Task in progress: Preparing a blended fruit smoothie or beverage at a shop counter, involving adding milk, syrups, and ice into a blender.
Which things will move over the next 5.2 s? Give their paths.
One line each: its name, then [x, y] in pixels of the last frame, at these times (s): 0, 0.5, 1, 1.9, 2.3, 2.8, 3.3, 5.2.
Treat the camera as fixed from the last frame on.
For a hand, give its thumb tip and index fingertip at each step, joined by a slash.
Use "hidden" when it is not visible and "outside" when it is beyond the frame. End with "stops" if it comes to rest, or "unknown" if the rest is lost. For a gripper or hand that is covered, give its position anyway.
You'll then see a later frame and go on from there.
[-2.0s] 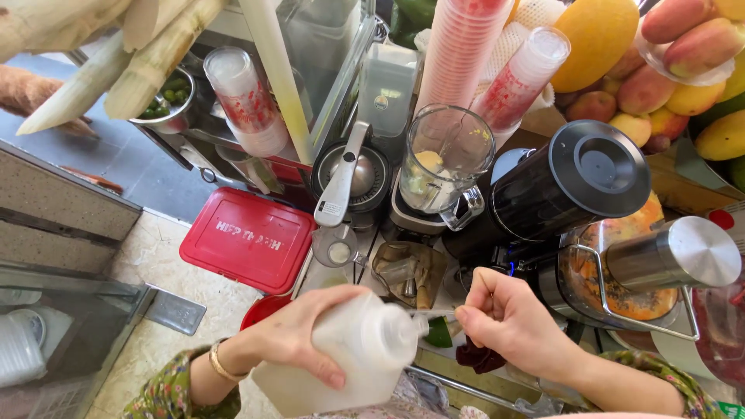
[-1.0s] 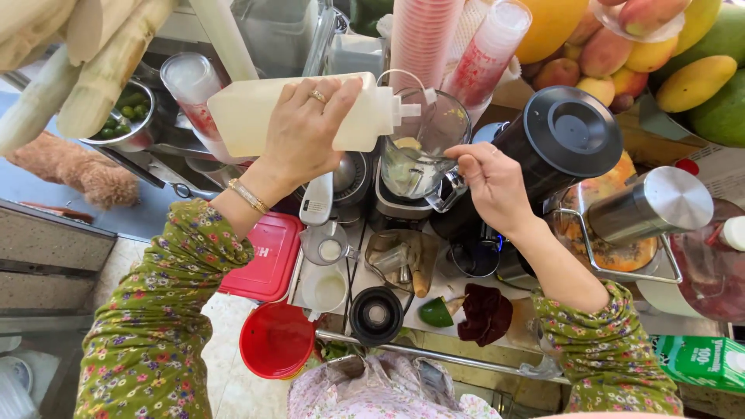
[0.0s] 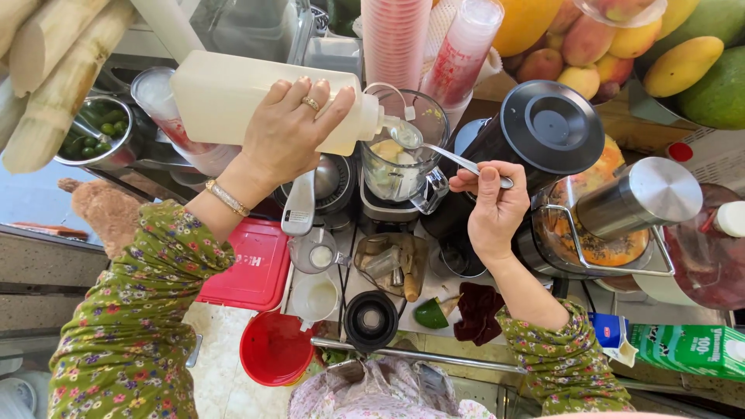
metal spoon: [448, 155] [436, 156] [443, 150] [449, 148] [446, 149] [427, 156] [449, 147] hidden
left hand: [316, 135]/[349, 85] [316, 137]/[345, 82] [312, 126]/[344, 86] [311, 118]/[342, 82] [316, 114]/[342, 85] [314, 125]/[344, 83] [311, 121]/[342, 87] outside
right hand: [492, 171]/[484, 170] [463, 178]/[461, 173] [488, 165]/[479, 163] [492, 163]/[482, 161] [490, 165]/[480, 162] [454, 179]/[451, 175] [492, 162]/[482, 158] unknown

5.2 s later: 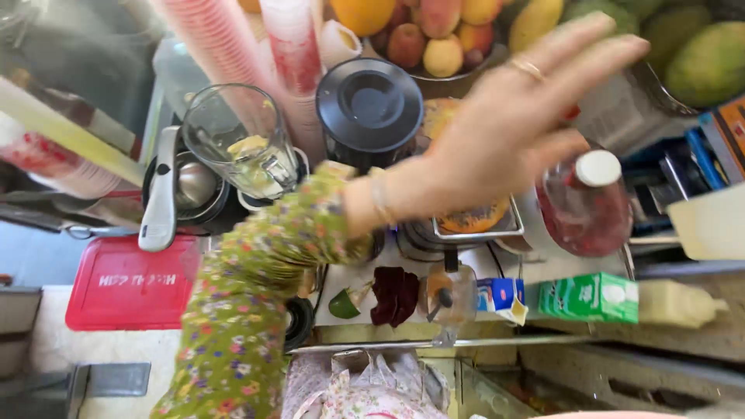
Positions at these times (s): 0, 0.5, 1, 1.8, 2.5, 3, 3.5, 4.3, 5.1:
clear plastic cup with red print: hidden hidden [263, 39] outside [162, 287] [322, 257] [315, 261] stops
red ice box lid: [134, 282] [134, 282] [134, 282] [134, 282] [134, 282] [134, 282] [134, 282] [157, 277] [83, 239]

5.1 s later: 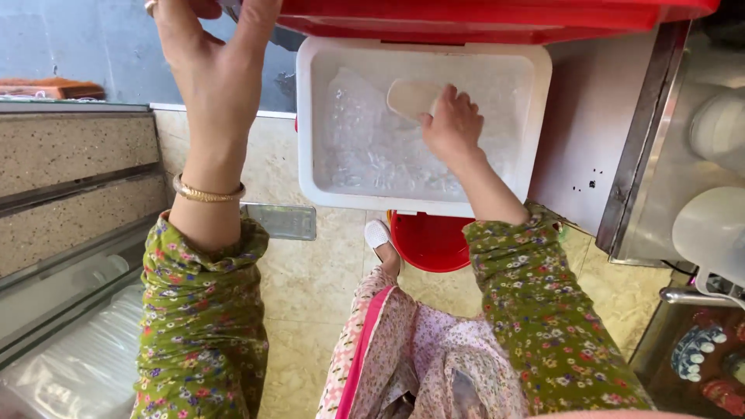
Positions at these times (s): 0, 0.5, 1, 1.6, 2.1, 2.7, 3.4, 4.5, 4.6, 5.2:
red ice box lid: [454, 16] hidden hidden outside outside outside outside outside outside outside
white plastic ice scoop: [417, 100] [425, 104] [489, 94] [466, 108] [445, 124] hidden outside [442, 131] [445, 129] hidden
right hand: [426, 113]/[449, 90] [430, 141]/[444, 129] [478, 94]/[488, 93] [476, 97]/[478, 104] [510, 106]/[493, 107] unknown

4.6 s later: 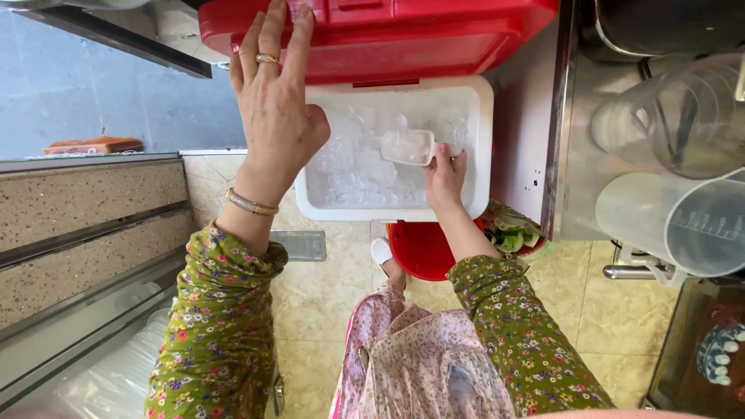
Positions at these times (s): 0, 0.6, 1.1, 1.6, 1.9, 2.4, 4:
red ice box lid: [382, 37] [350, 36] [340, 44] [351, 122] [380, 146] stops
round black blender lid: outside outside outside outside [709, 222] outside hidden
left hand: [299, 103]/[302, 10] [316, 127]/[309, 22] [316, 127]/[299, 32] [345, 252]/[334, 193] [651, 333]/[666, 292] outside unknown

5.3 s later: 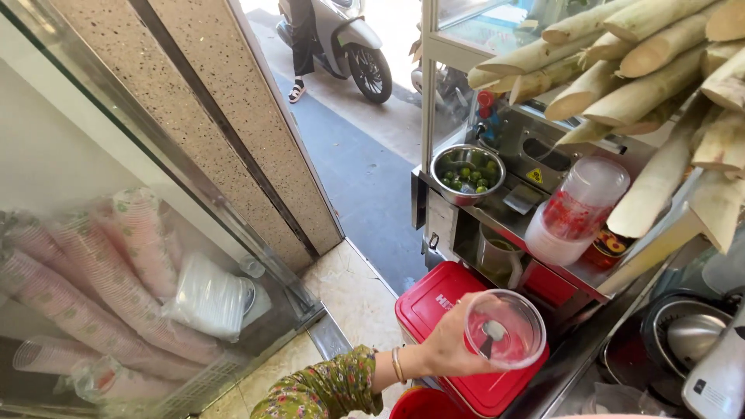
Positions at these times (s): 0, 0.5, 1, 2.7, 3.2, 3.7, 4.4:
long-handled metal spoon: [489, 341] [486, 363] outside outside outside hidden hidden
clear plastic cup with red print: [501, 331] [500, 356] outside outside outside outside hidden
clear plastic cup with red print: hidden hidden hidden outside outside hidden [412, 361]
red ice box lid: [454, 320] [454, 320] [454, 320] [454, 320] [454, 320] [454, 320] [469, 325]
left hand: [506, 371]/[495, 299] [493, 395]/[490, 320] outside/[548, 393] unknown

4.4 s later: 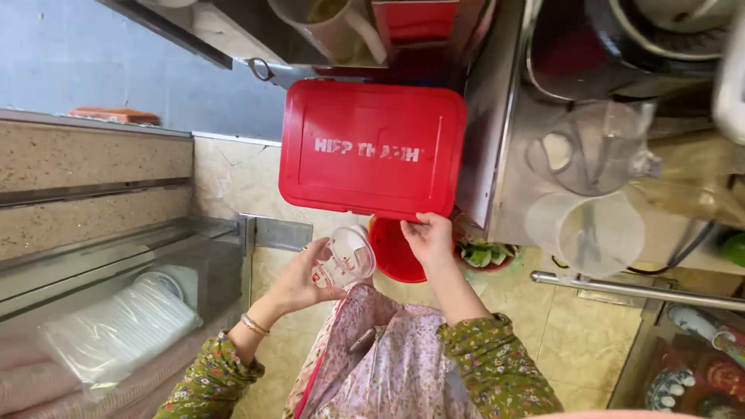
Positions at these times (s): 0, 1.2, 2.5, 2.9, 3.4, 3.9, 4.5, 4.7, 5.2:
clear plastic cup with red print: [342, 258] [330, 178] [351, 170] [335, 168] [302, 179] [375, 159] [336, 152] [331, 152] [316, 209]
red ice box lid: [372, 151] [359, 58] [359, 58] [359, 58] [359, 58] [359, 58] [359, 58] [359, 58] [360, 74]
white plastic ice scoop: hidden [410, 147] [385, 162] [411, 157] [362, 169] [394, 141] [333, 152] [344, 149] [357, 172]
left hand: [347, 295]/[328, 238] [337, 200]/[324, 162] [353, 196]/[344, 154] [338, 192]/[325, 143] [296, 196]/[285, 145] [373, 182]/[361, 130] [334, 177]/[319, 125] [326, 178]/[315, 128] [315, 248]/[302, 175]
right hand: [421, 215]/[418, 213] [406, 153]/[416, 142] [388, 160]/[391, 161] [420, 164]/[428, 158] [384, 158]/[383, 159] [414, 147]/[420, 142] [344, 163]/[356, 148] [354, 161]/[368, 143] [409, 113]/[423, 58]

